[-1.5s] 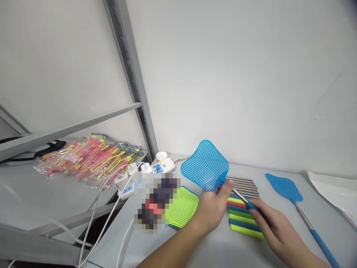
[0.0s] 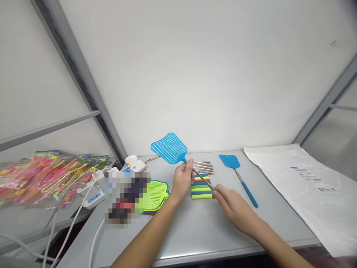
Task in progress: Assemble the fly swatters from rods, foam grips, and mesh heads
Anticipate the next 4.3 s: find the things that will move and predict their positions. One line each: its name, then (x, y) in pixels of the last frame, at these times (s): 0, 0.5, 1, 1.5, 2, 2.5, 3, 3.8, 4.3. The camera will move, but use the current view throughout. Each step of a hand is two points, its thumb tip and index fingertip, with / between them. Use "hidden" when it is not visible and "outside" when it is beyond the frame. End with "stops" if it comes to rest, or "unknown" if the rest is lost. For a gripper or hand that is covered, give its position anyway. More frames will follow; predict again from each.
blue telescopic fly swatter: (170, 148) (160, 153) (144, 136) (127, 128) (131, 116) (151, 111) (152, 110) (142, 96) (138, 87)
left hand: (192, 160)/(191, 174) (191, 167)/(192, 183) (192, 166)/(193, 179) (183, 163)/(186, 175) (201, 169)/(200, 186) (217, 173)/(216, 191) (206, 164)/(207, 178) (208, 164)/(209, 171) (217, 171)/(219, 181)
right hand: (214, 191)/(218, 201) (212, 193)/(215, 202) (217, 198)/(222, 207) (222, 205)/(227, 215) (229, 206)/(234, 217) (228, 199)/(230, 210) (236, 209)/(240, 222) (243, 220)/(248, 235) (245, 218)/(250, 230)

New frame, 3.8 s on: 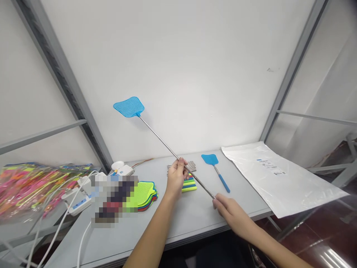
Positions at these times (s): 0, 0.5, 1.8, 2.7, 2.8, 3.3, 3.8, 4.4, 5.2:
blue telescopic fly swatter: (130, 107) (125, 100) (144, 114) (157, 144) (152, 150) (190, 162) (195, 159) (217, 158) (218, 159)
left hand: (185, 157)/(188, 165) (192, 163)/(195, 172) (210, 174)/(205, 190) (166, 151)/(176, 154) (161, 149)/(171, 151) (184, 158)/(191, 156) (199, 159)/(198, 158) (186, 175)/(187, 176) (180, 193)/(181, 194)
right hand: (214, 199)/(218, 210) (215, 197)/(219, 207) (228, 205)/(232, 215) (229, 202)/(232, 212) (227, 205)/(232, 214) (227, 200)/(231, 210) (223, 189)/(223, 196) (225, 173)/(225, 174) unknown

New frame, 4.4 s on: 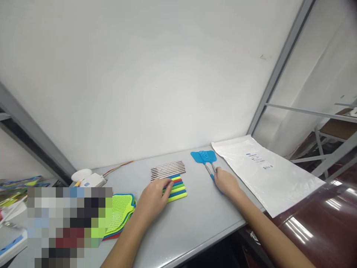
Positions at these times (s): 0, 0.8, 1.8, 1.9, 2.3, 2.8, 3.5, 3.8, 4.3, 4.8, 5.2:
telescopic metal rod: hidden hidden (171, 200) (171, 199) (183, 174) (159, 184) (150, 200) (144, 200) (194, 177) (181, 175) (147, 192)
lime green foam grip: (178, 197) (170, 200) (127, 232) (126, 223) (153, 215) (152, 214) (151, 214) (149, 214) (162, 198) (174, 183) (139, 215)
left hand: (174, 185)/(175, 185) (167, 208)/(168, 208) (146, 212)/(149, 205) (146, 212)/(146, 203) (162, 213)/(164, 208) (161, 214)/(164, 206) (160, 214)/(164, 211) (159, 214)/(165, 214) (193, 190)/(199, 193) (172, 191)/(170, 204) (147, 196)/(153, 209)

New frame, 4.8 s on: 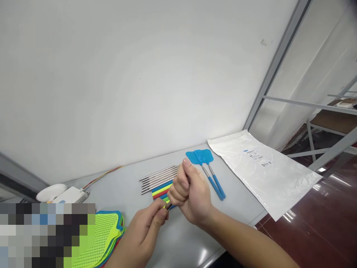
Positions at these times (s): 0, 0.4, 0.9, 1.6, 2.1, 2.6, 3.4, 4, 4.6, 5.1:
telescopic metal rod: (175, 197) (134, 214) outside (162, 206) (167, 207) (158, 212) (155, 231) (177, 191) (188, 184) (190, 174)
lime green foam grip: (166, 206) (127, 259) outside hidden hidden hidden outside outside outside outside
lime green mesh swatter head: (98, 237) (98, 237) (98, 248) (174, 157) (180, 159) (171, 165) (166, 173) (190, 141) (207, 118) (215, 96)
left hand: (165, 211)/(163, 226) (133, 220)/(142, 234) outside (163, 217)/(172, 221) (165, 219)/(176, 217) (155, 221)/(164, 234) (155, 214)/(168, 221) (170, 225)/(178, 234) (171, 253)/outside outside
right hand: (186, 159)/(190, 187) (139, 169)/(124, 190) outside/(84, 254) (177, 166)/(177, 173) (181, 173)/(182, 174) (169, 182)/(170, 177) (152, 209)/(162, 221) (170, 199)/(171, 214) (179, 204)/(176, 224) (179, 195)/(176, 212)

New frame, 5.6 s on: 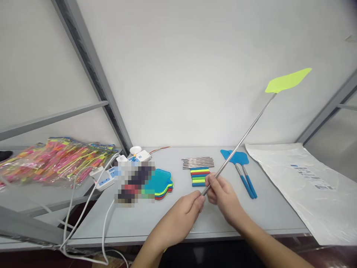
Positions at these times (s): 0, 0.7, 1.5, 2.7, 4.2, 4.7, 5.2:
telescopic metal rod: (239, 145) (257, 150) (259, 159) (232, 179) (205, 184) (204, 190) (221, 169)
lime green foam grip: hidden hidden (192, 193) (171, 204) (174, 202) (193, 198) (213, 194)
lime green mesh swatter head: (288, 81) (349, 79) outside (319, 150) (258, 153) (238, 170) (229, 147)
left hand: (204, 195)/(200, 213) (202, 198)/(200, 213) (194, 191)/(194, 206) (173, 201)/(172, 216) (173, 201)/(172, 218) (196, 193)/(194, 211) (217, 178)/(220, 188)
right hand: (215, 169)/(211, 181) (218, 174)/(213, 185) (230, 166)/(222, 175) unknown

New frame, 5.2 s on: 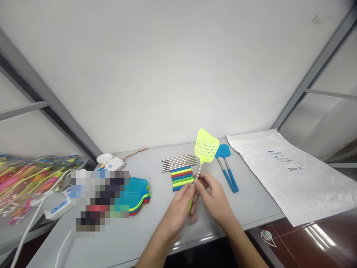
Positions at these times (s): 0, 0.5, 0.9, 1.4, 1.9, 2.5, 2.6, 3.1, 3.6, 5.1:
blue telescopic fly swatter: (224, 150) (224, 150) (224, 150) (224, 150) (224, 150) (224, 150) (224, 150) (220, 152) (221, 151) (211, 151)
blue telescopic fly swatter: (208, 150) (208, 150) (208, 150) (208, 150) (208, 150) (208, 150) (208, 150) (205, 151) (205, 150) (195, 150)
telescopic metal rod: (199, 172) (217, 157) (222, 156) (224, 158) (222, 161) (217, 164) (216, 164) (217, 160) (218, 160) (211, 159)
lime green foam grip: (191, 203) (227, 175) (230, 167) (229, 168) (229, 175) (222, 173) (220, 173) (221, 175) (223, 177) (221, 179)
lime green mesh swatter head: (206, 146) (207, 139) (211, 137) (217, 143) (216, 146) (210, 149) (210, 149) (212, 146) (215, 145) (204, 145)
left hand: (195, 184)/(199, 193) (227, 163)/(225, 171) (231, 162)/(231, 170) (220, 171)/(224, 172) (175, 175)/(179, 171) (173, 191)/(177, 193) (173, 191)/(177, 193) (176, 191)/(179, 190) (209, 193)/(211, 188) (224, 189)/(218, 179)
right hand: (200, 178)/(197, 179) (232, 170)/(233, 171) (231, 171)/(230, 168) (231, 171)/(230, 171) (225, 173)/(232, 168) (219, 175)/(223, 169) (218, 175)/(221, 169) (216, 170)/(218, 164) (226, 164)/(224, 165) (211, 162)/(215, 163)

